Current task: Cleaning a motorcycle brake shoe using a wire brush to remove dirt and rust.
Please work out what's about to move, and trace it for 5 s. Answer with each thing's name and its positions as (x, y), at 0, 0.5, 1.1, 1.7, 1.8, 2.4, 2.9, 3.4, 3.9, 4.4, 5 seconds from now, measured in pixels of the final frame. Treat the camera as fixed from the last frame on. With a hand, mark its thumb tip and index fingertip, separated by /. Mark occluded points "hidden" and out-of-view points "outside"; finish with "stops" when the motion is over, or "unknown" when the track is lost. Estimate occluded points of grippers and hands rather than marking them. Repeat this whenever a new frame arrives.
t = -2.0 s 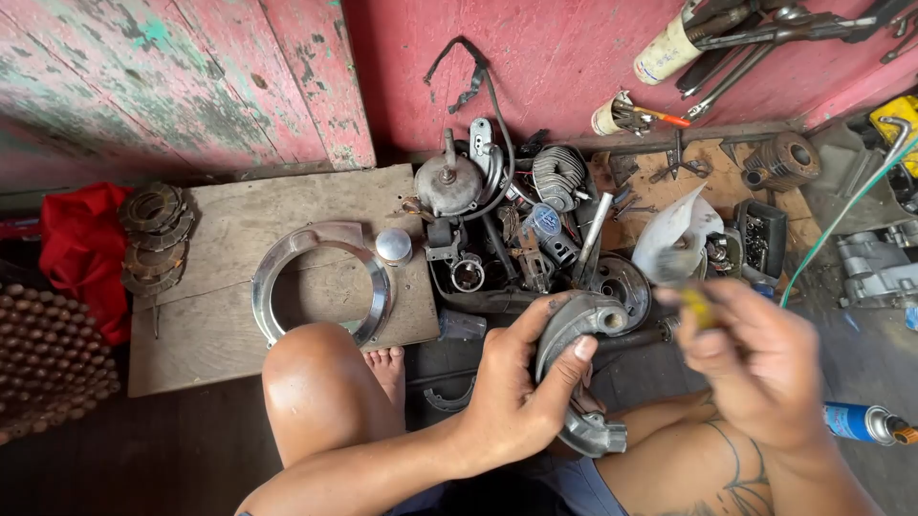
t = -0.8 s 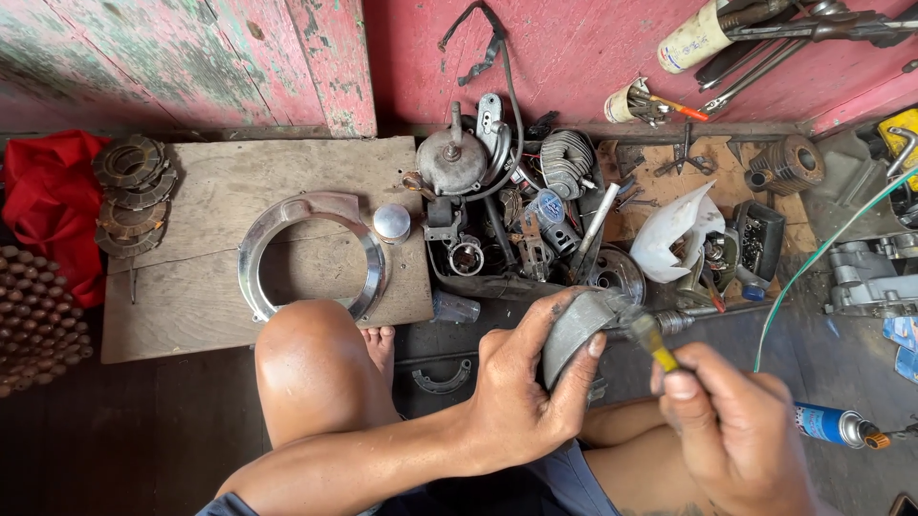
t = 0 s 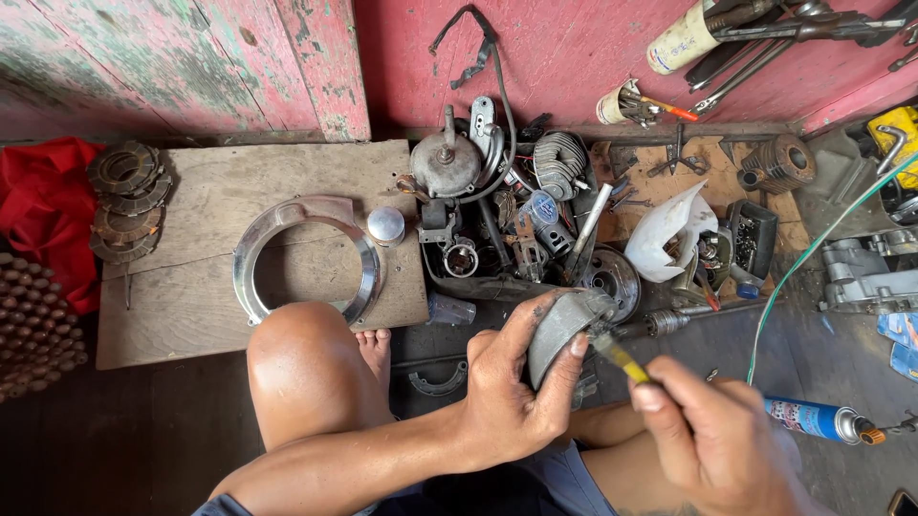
grey curved brake shoe: (554, 344) (569, 370) (546, 384) (553, 407) (563, 414) (563, 400) (562, 408) (553, 394) (550, 392) (554, 388) (550, 384)
yellow-handled wire brush: (633, 368) (722, 360) (704, 362) (683, 355) (676, 352) (651, 346) (667, 356) (619, 365) (625, 345) (630, 345) (622, 348)
left hand: (581, 340)/(578, 300) (597, 375)/(593, 330) (592, 342)/(600, 328) (578, 329)/(608, 360) (581, 327)/(605, 417) (578, 311)/(608, 390) (577, 328)/(604, 398) (572, 298)/(577, 399) (564, 305)/(591, 368) (566, 306)/(588, 379) (568, 304)/(585, 376)
right hand: (644, 397)/(644, 387) (735, 367)/(712, 401) (712, 369)/(680, 380) (687, 360)/(666, 384) (679, 361)/(664, 384) (650, 360)/(653, 375) (670, 366)/(672, 406) (622, 376)/(652, 406) (629, 364)/(626, 394) (630, 364)/(640, 381) (627, 365)/(645, 386)

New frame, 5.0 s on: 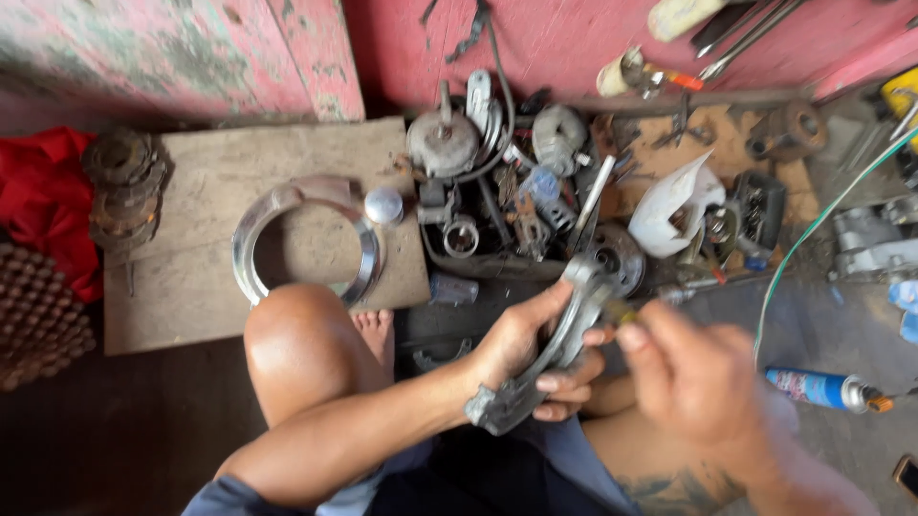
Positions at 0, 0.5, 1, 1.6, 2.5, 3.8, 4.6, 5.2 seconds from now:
grey curved brake shoe: (552, 355) (554, 354) (555, 356) (557, 357) (562, 365) (536, 372) (568, 312) (572, 310)
yellow-handled wire brush: (627, 318) (644, 310) (647, 306) (649, 315) (661, 373) (714, 353) (677, 329) (629, 324)
left hand: (571, 274)/(588, 347) (571, 271)/(592, 344) (574, 269)/(589, 346) (575, 270)/(589, 348) (578, 272)/(601, 345) (574, 277)/(559, 330) (592, 319)/(580, 313) (577, 333)/(565, 297)
right hand: (631, 335)/(650, 356) (645, 329)/(659, 336) (649, 324)/(664, 330) (646, 334)/(664, 345) (676, 350)/(684, 399) (735, 344)/(696, 385) (673, 343)/(675, 316) (638, 334)/(618, 360)

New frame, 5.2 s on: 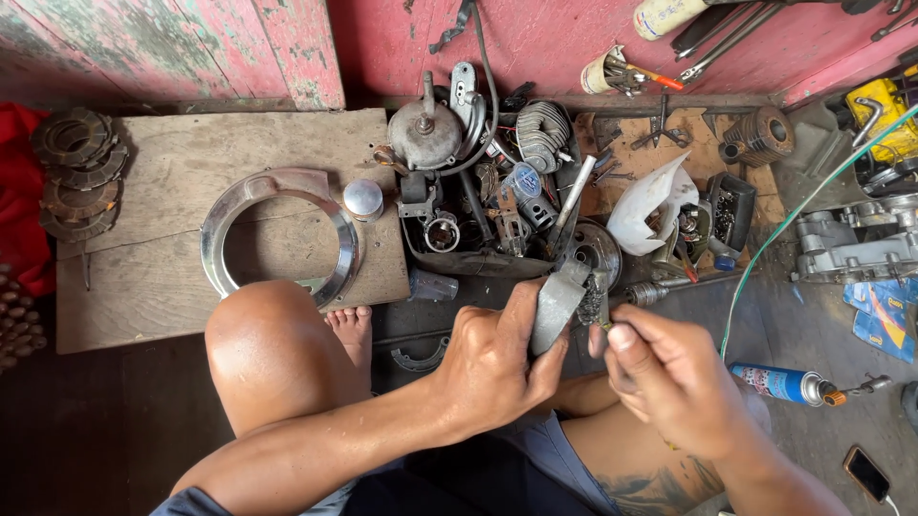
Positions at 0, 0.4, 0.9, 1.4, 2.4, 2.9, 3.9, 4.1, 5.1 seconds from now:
grey curved brake shoe: (554, 312) (558, 307) (557, 319) (550, 309) (576, 342) (593, 363) (589, 292) (585, 290) (570, 267)
yellow-handled wire brush: (608, 327) (629, 317) (624, 355) (644, 327) (691, 341) (746, 353) (708, 251) (651, 280) (631, 292)
left hand: (558, 335)/(547, 299) (574, 315)/(561, 307) (564, 337)/(553, 305) (572, 316)/(553, 319) (579, 309)/(588, 300) (573, 319)/(597, 322) (616, 323)/(585, 311) (614, 313)/(601, 285) (588, 289)/(588, 275)
right hand: (617, 337)/(597, 362) (635, 333)/(626, 330) (626, 348)/(614, 375) (632, 335)/(635, 330) (679, 342)/(681, 348) (700, 344)/(706, 349) (714, 283)/(701, 251) (664, 307)/(652, 269) (648, 309)/(679, 331)

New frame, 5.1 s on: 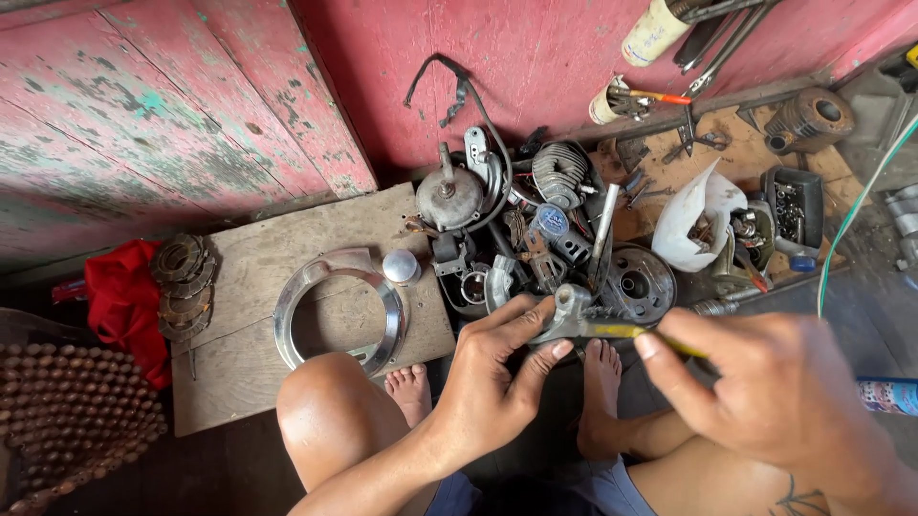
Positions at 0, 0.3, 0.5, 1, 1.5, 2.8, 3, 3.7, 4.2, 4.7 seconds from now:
grey curved brake shoe: (551, 321) (548, 333) (546, 333) (545, 335) (559, 341) stops
yellow-handled wire brush: (631, 333) (634, 335) (634, 327) (610, 346) (629, 327) (612, 348) (613, 346) (630, 334) (616, 348) (630, 330)
left hand: (567, 341)/(573, 325) (581, 352)/(579, 325) (583, 354)/(578, 320) (584, 348)/(583, 315) (595, 364)/(587, 325) (594, 363)/(593, 333) (595, 362)/(593, 332) (592, 362)/(589, 326) (591, 364)/(587, 335) (589, 365)/(583, 328)
right hand: (648, 348)/(689, 366) (648, 350)/(684, 367) (650, 342)/(678, 357) (619, 360)/(656, 371) (634, 342)/(666, 355) (623, 366)/(651, 378) (622, 366)/(651, 374) (634, 353)/(662, 365) (625, 368)/(647, 374) (635, 345)/(672, 360)

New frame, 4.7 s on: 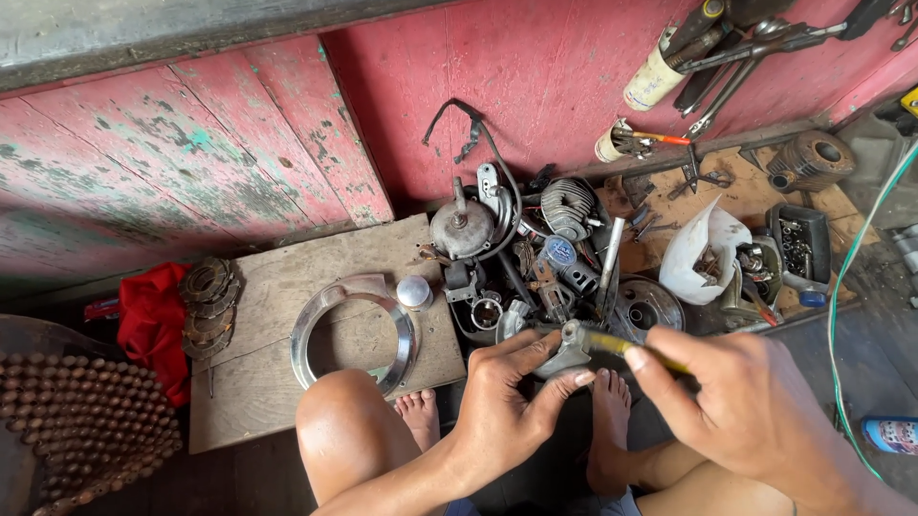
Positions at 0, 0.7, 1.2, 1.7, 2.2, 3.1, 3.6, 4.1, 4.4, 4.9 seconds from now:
yellow-handled wire brush: (631, 348) (617, 363) (613, 372) (631, 349) (611, 371) (614, 370) (634, 348) (632, 354) (621, 369) (631, 351)
right hand: (636, 362)/(671, 378) (623, 379)/(646, 389) (623, 390)/(646, 400) (640, 364)/(672, 381) (619, 387)/(647, 401) (624, 386)/(650, 397) (639, 360)/(667, 376) (633, 367)/(656, 381) (625, 386)/(658, 404) (636, 366)/(664, 382)

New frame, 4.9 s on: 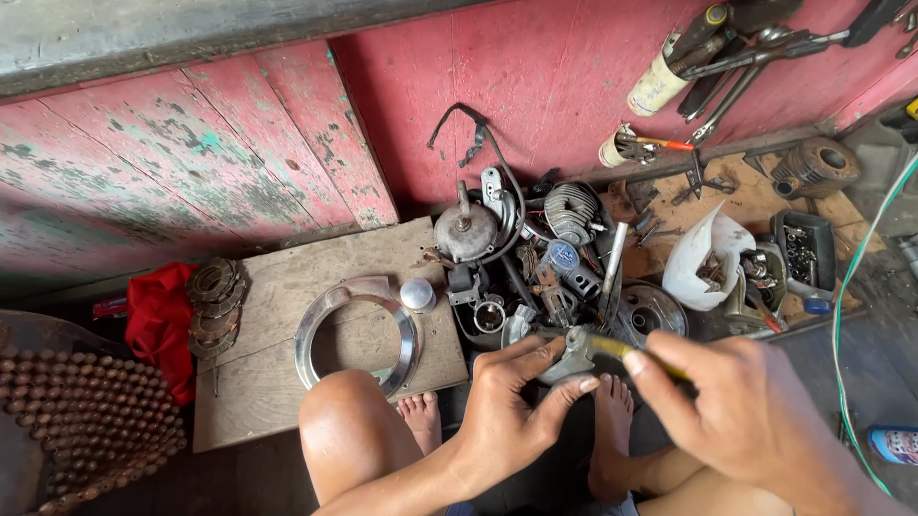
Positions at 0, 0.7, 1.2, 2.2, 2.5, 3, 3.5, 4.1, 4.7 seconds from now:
yellow-handled wire brush: (631, 353) (626, 354) (628, 359) (613, 379) (632, 357) (629, 359) (624, 369) (632, 351) (615, 376)
left hand: (595, 380)/(590, 353) (594, 377)/(586, 352) (596, 379)/(587, 351) (594, 381)/(591, 357) (597, 382)/(591, 351) (595, 381)/(591, 354) (594, 384)/(591, 351) (597, 382)/(586, 364) (599, 386)/(594, 372)
right hand: (636, 367)/(664, 383) (626, 380)/(658, 397) (629, 375)/(649, 383) (621, 396)/(655, 407) (637, 372)/(660, 384) (632, 377)/(651, 381) (630, 386)/(659, 401) (628, 380)/(651, 391) (620, 391)/(640, 403)

